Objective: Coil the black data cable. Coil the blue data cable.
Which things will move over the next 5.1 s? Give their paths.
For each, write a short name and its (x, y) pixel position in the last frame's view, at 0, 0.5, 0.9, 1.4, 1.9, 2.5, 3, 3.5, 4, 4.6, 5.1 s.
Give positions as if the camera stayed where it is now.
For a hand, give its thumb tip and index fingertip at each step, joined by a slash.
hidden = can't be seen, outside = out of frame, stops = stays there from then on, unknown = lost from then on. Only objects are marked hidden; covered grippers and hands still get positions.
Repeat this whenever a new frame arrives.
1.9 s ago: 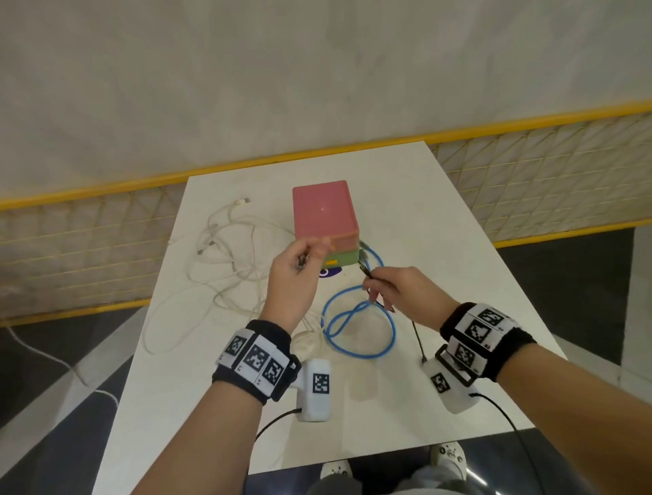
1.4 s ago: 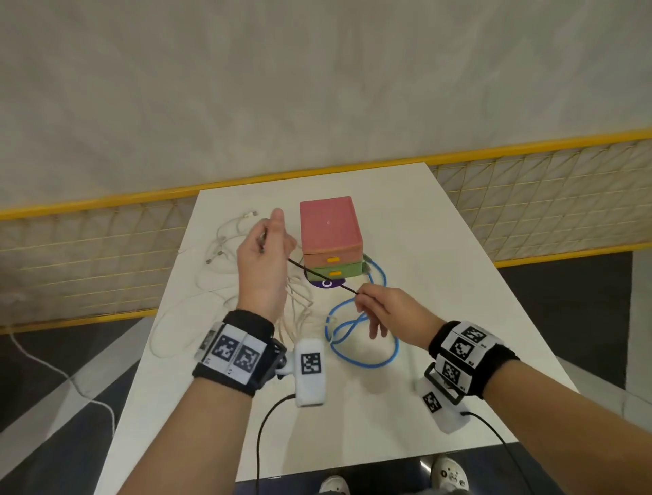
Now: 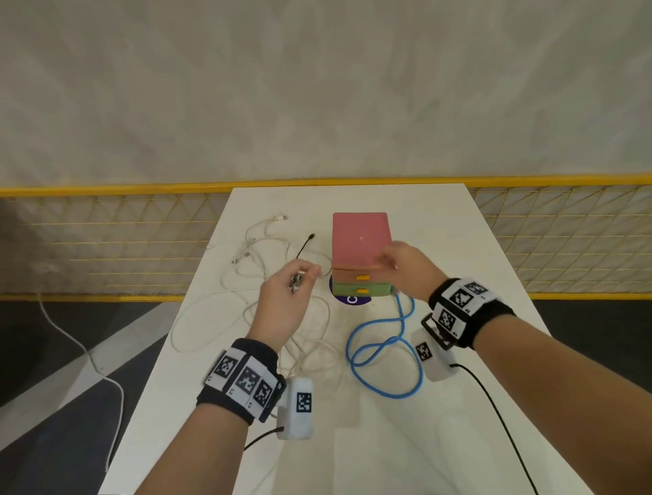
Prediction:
black data cable: (304, 248) (300, 252) (305, 250) (345, 296) (331, 247) (319, 295) (314, 295) hidden hidden hidden hidden
blue data cable: (384, 352) (379, 350) (382, 341) (376, 337) (412, 338) (406, 289) (410, 262) (436, 303) (444, 285) stops
bunch of white cables: (250, 291) (261, 286) (262, 280) (266, 274) (260, 276) (258, 273) (257, 269) (279, 275) (282, 278) (282, 280) (283, 274)
left hand: (317, 266)/(319, 269) (330, 274)/(323, 301) (348, 260)/(350, 265) (354, 220)/(358, 232) (361, 265)/(347, 275) (345, 223)/(340, 219) (341, 221)/(334, 228) (417, 226)/(408, 238) (393, 227)/(400, 243) (404, 237)/(415, 205) (393, 242)/(388, 253)
right hand: (381, 267)/(375, 264) (394, 322)/(395, 313) (393, 282)/(385, 276) (373, 301)/(367, 304) (407, 262)/(408, 272) (416, 270)/(413, 282) (436, 280)/(425, 283) (362, 282)/(355, 257) (355, 282)/(358, 282) (367, 272)/(360, 270) (356, 287)/(356, 253)

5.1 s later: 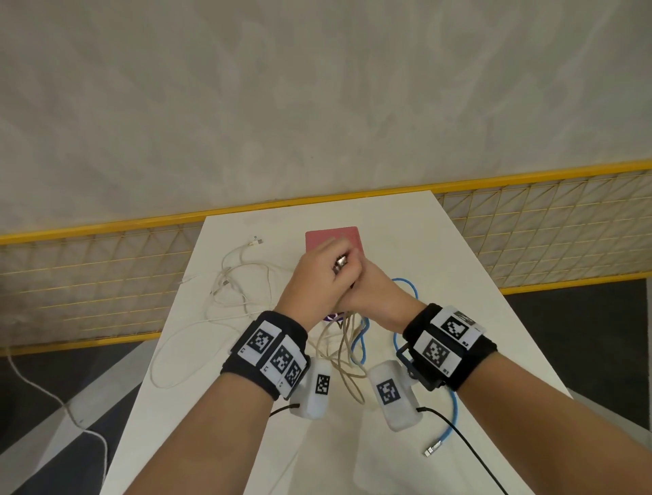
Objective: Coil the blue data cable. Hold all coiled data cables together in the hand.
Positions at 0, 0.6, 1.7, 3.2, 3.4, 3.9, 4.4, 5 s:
black data cable: hidden hidden (376, 307) hidden (313, 239) hidden hidden (316, 288)
blue data cable: (403, 291) (400, 294) (411, 365) (376, 319) (317, 290) (359, 291) (321, 329) (321, 207)
bunch of white cables: (250, 301) (259, 300) (335, 269) (344, 293) (322, 275) (354, 296) (366, 307) (332, 214)
left hand: (355, 257)/(351, 269) (366, 266)/(371, 271) (302, 207)/(282, 260) (315, 194)/(302, 240) (262, 185)/(252, 234) (337, 222)/(330, 253) (344, 212)/(347, 205) (270, 163)/(281, 214)
right hand: (324, 305)/(322, 271) (343, 294)/(349, 303) (361, 250)/(379, 273) (318, 252)/(309, 227) (338, 256)/(344, 265) (328, 252)/(330, 249) (331, 240)/(332, 245) (382, 253)/(383, 252)

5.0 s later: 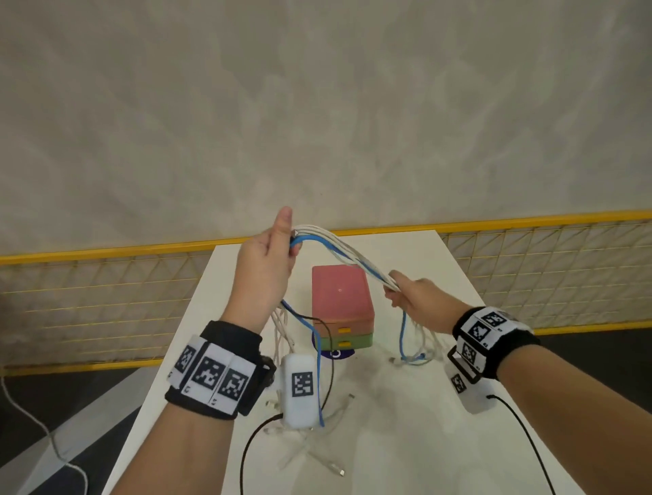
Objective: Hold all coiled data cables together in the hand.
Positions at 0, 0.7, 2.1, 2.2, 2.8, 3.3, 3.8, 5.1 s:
black data cable: (324, 329) (306, 456) (320, 301) (316, 297) (312, 308) (318, 323) (320, 323) (374, 277)
blue data cable: (331, 248) (341, 353) (349, 260) (344, 265) (342, 274) (340, 271) (340, 273) (366, 345)
bunch of white cables: (341, 255) (361, 338) (339, 275) (338, 274) (338, 284) (342, 271) (340, 257) (377, 303)
left hand: (287, 208)/(294, 255) (340, 244)/(327, 280) (319, 179)/(310, 222) (307, 175)/(301, 219) (304, 183)/(297, 229) (296, 193)/(292, 241) (286, 193)/(280, 241) (347, 303)/(345, 312)
right hand: (388, 293)/(389, 293) (340, 264)/(341, 267) (355, 379)/(356, 370) (361, 380)/(365, 386) (389, 332)/(393, 284) (367, 329)/(363, 330) (408, 317)/(413, 317) (389, 268)/(366, 245)

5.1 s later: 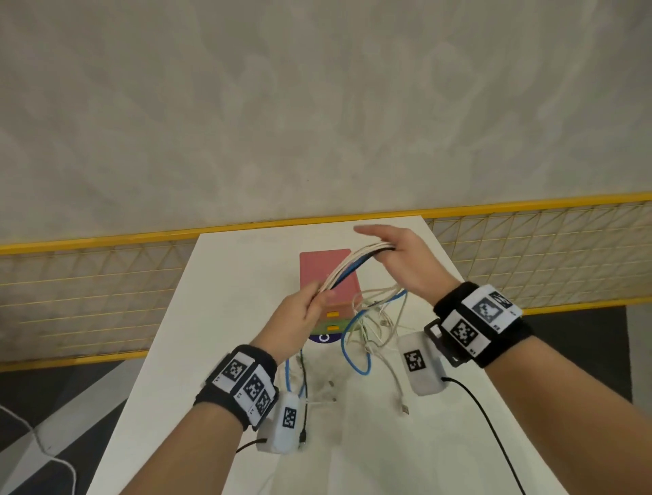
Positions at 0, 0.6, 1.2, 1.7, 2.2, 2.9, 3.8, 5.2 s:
black data cable: (362, 260) (388, 258) (410, 343) (416, 417) (411, 432) (397, 428) (401, 444) (423, 348)
blue data cable: (354, 327) (366, 322) (354, 348) (360, 355) (374, 371) (369, 380) (364, 401) (374, 368)
bunch of white cables: (365, 286) (377, 277) (378, 315) (383, 344) (379, 346) (377, 331) (383, 355) (379, 317)
left hand: (336, 286)/(333, 295) (340, 295)/(339, 298) (357, 288)/(348, 294) (370, 294)/(363, 300) (378, 303)/(365, 290) (352, 235)/(368, 226) (392, 266)/(383, 272) (332, 253)/(339, 265)
right hand: (376, 251)/(353, 228) (422, 236)/(402, 232) (388, 272)/(374, 267) (370, 294)/(352, 273) (367, 304)/(375, 312) (343, 294)/(344, 294) (356, 308)/(381, 223) (388, 274)/(392, 300)

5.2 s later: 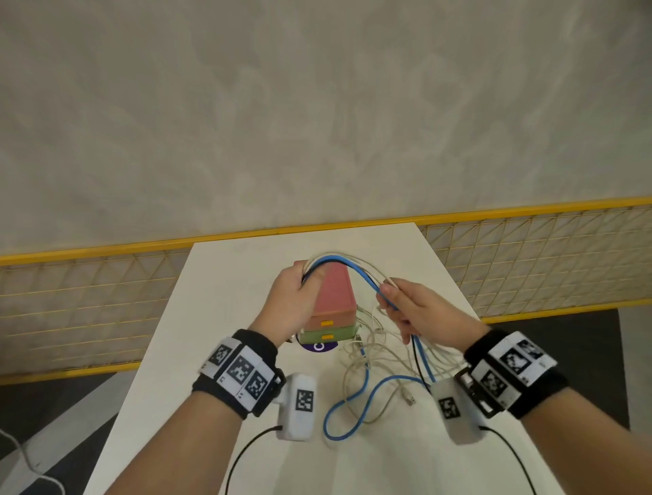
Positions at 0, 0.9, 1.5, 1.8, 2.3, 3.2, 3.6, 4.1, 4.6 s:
black data cable: (416, 357) (324, 303) (322, 305) (301, 289) (312, 287) (289, 273) (309, 305) (279, 284) (300, 283)
blue data cable: (367, 378) (319, 303) (335, 351) (334, 342) (337, 347) (310, 329) (315, 338) (308, 305) (309, 302)
bunch of white cables: (372, 327) (339, 321) (346, 330) (345, 320) (330, 311) (304, 303) (320, 327) (308, 305) (316, 292)
left hand: (324, 262)/(331, 274) (283, 228)/(299, 237) (357, 319)/(346, 324) (340, 282)/(318, 313) (341, 273)/(338, 297) (324, 269)/(322, 294) (346, 336)/(331, 332) (319, 290)/(317, 310) (346, 279)/(329, 281)
right hand: (380, 283)/(384, 309) (354, 323)/(358, 348) (355, 305)/(352, 285) (374, 300)/(378, 320) (336, 311)/(337, 315) (337, 321)/(328, 312) (322, 326)/(308, 265) (358, 309)/(361, 319) (323, 310)/(324, 302)

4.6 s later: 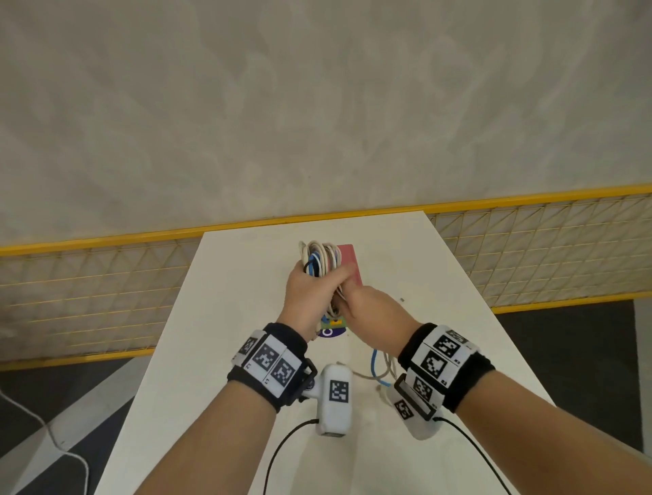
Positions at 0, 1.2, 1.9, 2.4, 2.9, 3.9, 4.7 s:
black data cable: (309, 267) (322, 296) (309, 292) (302, 288) (278, 277) (312, 286) (325, 292)
blue data cable: (318, 286) (329, 327) (322, 303) (322, 301) (313, 299) (328, 297) (339, 310)
bunch of white cables: (324, 276) (336, 308) (328, 295) (323, 297) (309, 293) (333, 292) (342, 298)
left hand: (354, 263)/(337, 265) (368, 316)/(349, 323) (357, 286)/(341, 282) (347, 274)/(342, 277) (329, 266)/(326, 275) (353, 285)/(346, 276) (362, 295)/(356, 290)
right hand: (332, 294)/(333, 286) (354, 298)/(341, 266) (367, 283)/(361, 285) (342, 309)/(328, 288) (345, 326)/(341, 317) (367, 261)/(346, 270) (357, 271)/(333, 274)

